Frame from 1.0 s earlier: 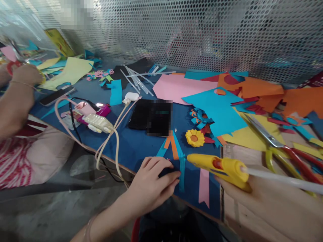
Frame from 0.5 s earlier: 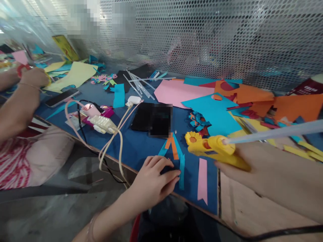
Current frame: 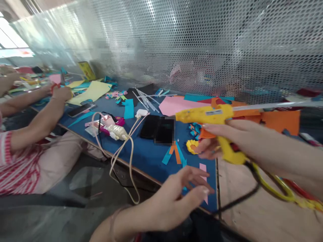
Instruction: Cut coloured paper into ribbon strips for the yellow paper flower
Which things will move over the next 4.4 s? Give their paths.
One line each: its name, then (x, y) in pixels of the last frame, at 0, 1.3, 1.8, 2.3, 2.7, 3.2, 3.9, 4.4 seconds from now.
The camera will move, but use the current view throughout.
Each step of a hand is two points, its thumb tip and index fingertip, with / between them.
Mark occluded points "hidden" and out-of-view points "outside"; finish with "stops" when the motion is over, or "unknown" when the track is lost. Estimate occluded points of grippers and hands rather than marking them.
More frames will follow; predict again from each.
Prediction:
yellow hot glue gun: (217, 122) hidden hidden (119, 107) stops
narrow blue paper strip: (184, 165) (184, 165) (184, 165) (209, 190) (234, 185) (238, 184) (213, 181) (209, 179)
pink notched paper ribbon: (203, 176) (203, 176) (203, 176) (203, 176) (203, 176) (203, 176) (209, 186) (205, 183)
right hand: (209, 122)/(204, 138) (193, 194)/(191, 192) (192, 194)/(191, 193) (225, 186)/(227, 190) (255, 181)/(251, 181) (264, 188)/(256, 183) (242, 172)/(235, 173) (228, 178)/(224, 183)

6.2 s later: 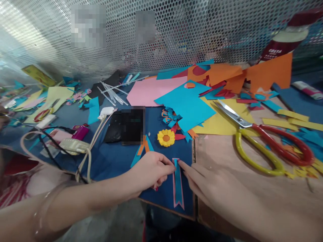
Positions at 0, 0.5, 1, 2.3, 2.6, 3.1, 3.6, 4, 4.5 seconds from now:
left hand: (177, 166)/(174, 171) (177, 167)/(173, 172) (164, 189)/(173, 181) (161, 210)/(171, 201) (161, 211)/(171, 202) (160, 209)/(172, 201) (160, 209)/(169, 199) (165, 207)/(174, 196) (167, 198)/(177, 193)
right hand: (193, 176)/(179, 163) (197, 177)/(179, 164) (197, 189)/(180, 172) (192, 219)/(178, 199) (193, 221)/(179, 197) (197, 221)/(191, 218) (198, 219)/(187, 215) (195, 234)/(186, 218) (198, 229)/(187, 221)

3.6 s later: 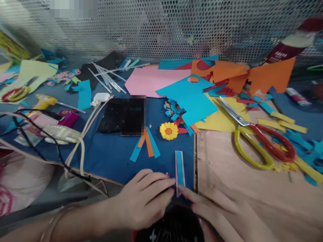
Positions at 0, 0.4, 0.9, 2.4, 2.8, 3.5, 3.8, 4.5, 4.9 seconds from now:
narrow blue paper strip: (180, 172) (180, 171) (180, 171) (182, 173) (181, 173) (181, 173) (180, 173) (175, 178) (175, 178)
pink notched paper ribbon: (180, 174) (181, 173) (181, 173) (183, 175) (182, 174) (181, 174) (181, 175) (175, 179) (176, 180)
left hand: (163, 200)/(173, 191) (168, 198)/(178, 188) (171, 191)/(182, 185) (176, 199)/(183, 182) (176, 199)/(181, 183) (177, 191)/(182, 167) (175, 189)/(181, 167) (173, 201)/(177, 176) (172, 205)/(175, 177)
right hand: (205, 210)/(193, 207) (206, 225)/(190, 209) (208, 220)/(193, 212) (200, 171)/(183, 158) (196, 168)/(179, 154) (204, 169)/(186, 152) (206, 177)/(190, 168) (203, 185)/(191, 176) (198, 186)/(180, 174)

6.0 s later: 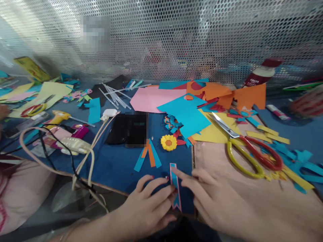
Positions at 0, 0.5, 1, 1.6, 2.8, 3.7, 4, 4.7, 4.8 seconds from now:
left hand: (172, 215)/(175, 197) (172, 217)/(176, 196) (169, 221)/(175, 201) (168, 219)/(176, 204) (160, 213)/(172, 204) (168, 209)/(175, 191) (157, 213)/(169, 197) (173, 140)/(164, 139) (174, 139)/(165, 138)
right hand: (195, 190)/(176, 174) (189, 188)/(175, 168) (192, 194)/(176, 181) (195, 187)/(177, 169) (205, 211)/(181, 196) (192, 220)/(181, 207) (194, 232)/(180, 216) (180, 227)/(173, 205) (181, 239)/(170, 215)

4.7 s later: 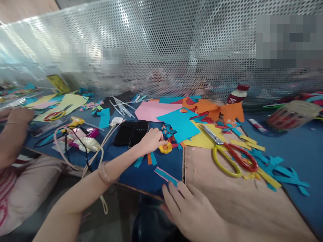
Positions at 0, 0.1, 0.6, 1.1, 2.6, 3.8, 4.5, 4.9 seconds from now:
narrow blue paper strip: (167, 177) (168, 178) (170, 185) (172, 185) (181, 153) (188, 155) (181, 150) (177, 143)
pink notched paper ribbon: (168, 177) (169, 178) (171, 185) (173, 188) (181, 155) (188, 156) (182, 152) (177, 145)
yellow paper flower: (166, 147) (166, 147) (165, 139) (164, 142) (182, 133) (185, 138) (180, 135) (175, 128)
left hand: (168, 143)/(161, 142) (168, 142)/(162, 141) (168, 137)/(165, 133) (167, 141)/(164, 141) (185, 134)/(183, 129) (190, 139)/(185, 135) (185, 136)/(180, 132) (179, 129)/(176, 125)
right hand: (167, 203)/(163, 188) (167, 212)/(161, 194) (189, 225)/(177, 209) (180, 194)/(185, 198) (190, 151)/(184, 152) (187, 147)/(184, 148) (189, 148)/(184, 149) (191, 147)/(188, 147)

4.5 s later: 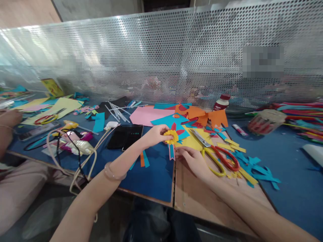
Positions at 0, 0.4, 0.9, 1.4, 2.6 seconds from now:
narrow blue paper strip: (172, 151) (168, 145) (157, 137) (158, 148) (170, 159)
pink notched paper ribbon: (172, 153) (168, 146) (157, 139) (158, 149) (170, 161)
yellow paper flower: (171, 137) (166, 131) (156, 124) (158, 132) (168, 139)
left hand: (175, 138)/(171, 135) (169, 131)/(167, 128) (159, 126)/(158, 121) (161, 134)/(160, 130) (173, 142)/(170, 140)
right hand: (179, 149)/(175, 150) (180, 148)/(178, 148) (184, 147)/(181, 147) (194, 141)/(189, 140) (169, 151)/(169, 154)

